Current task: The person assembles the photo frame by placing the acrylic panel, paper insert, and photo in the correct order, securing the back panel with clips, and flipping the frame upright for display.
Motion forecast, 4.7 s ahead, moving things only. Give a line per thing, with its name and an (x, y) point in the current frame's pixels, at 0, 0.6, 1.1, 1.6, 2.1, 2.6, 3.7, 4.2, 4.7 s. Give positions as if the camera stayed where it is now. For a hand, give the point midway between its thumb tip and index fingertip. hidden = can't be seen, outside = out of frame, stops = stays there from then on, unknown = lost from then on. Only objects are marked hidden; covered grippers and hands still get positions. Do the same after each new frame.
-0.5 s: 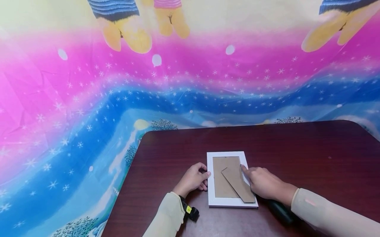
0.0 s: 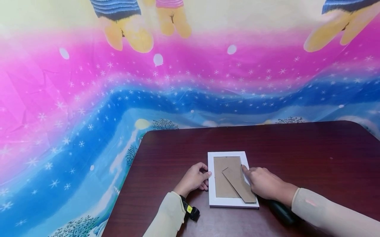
screwdriver with dark green handle: (277, 207) (276, 208) (276, 208) (276, 208) (278, 210) (279, 211) (279, 212) (247, 177) (246, 176)

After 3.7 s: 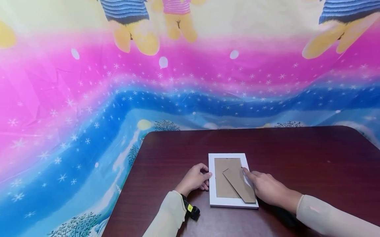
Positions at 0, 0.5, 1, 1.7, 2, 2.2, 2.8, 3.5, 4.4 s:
screwdriver with dark green handle: (278, 212) (247, 178) (247, 177) (246, 176) (245, 176) (244, 178) (294, 188) (294, 191) (290, 191)
right hand: (250, 176) (250, 176) (250, 177) (250, 178) (249, 178) (248, 181) (249, 187) (247, 194) (244, 199)

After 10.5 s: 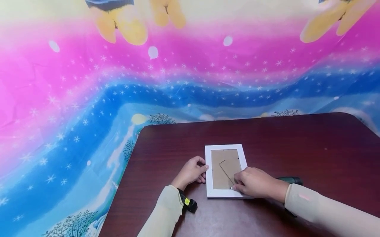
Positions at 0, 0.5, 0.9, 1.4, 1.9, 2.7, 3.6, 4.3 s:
screwdriver with dark green handle: (286, 180) (285, 181) (285, 181) (286, 180) (286, 179) (288, 181) (285, 178) (281, 172)
right hand: (240, 188) (240, 188) (240, 189) (240, 189) (241, 188) (241, 189) (240, 188) (236, 180)

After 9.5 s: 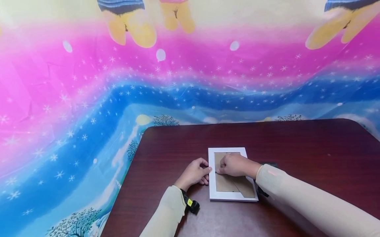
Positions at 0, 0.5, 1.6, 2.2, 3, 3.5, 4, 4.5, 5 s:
screwdriver with dark green handle: (267, 165) (267, 165) (267, 166) (267, 165) (273, 166) (226, 166) (233, 162) (241, 156) (250, 153)
right hand: (224, 172) (224, 172) (224, 172) (225, 172) (227, 169) (231, 167) (239, 165) (246, 160) (256, 156)

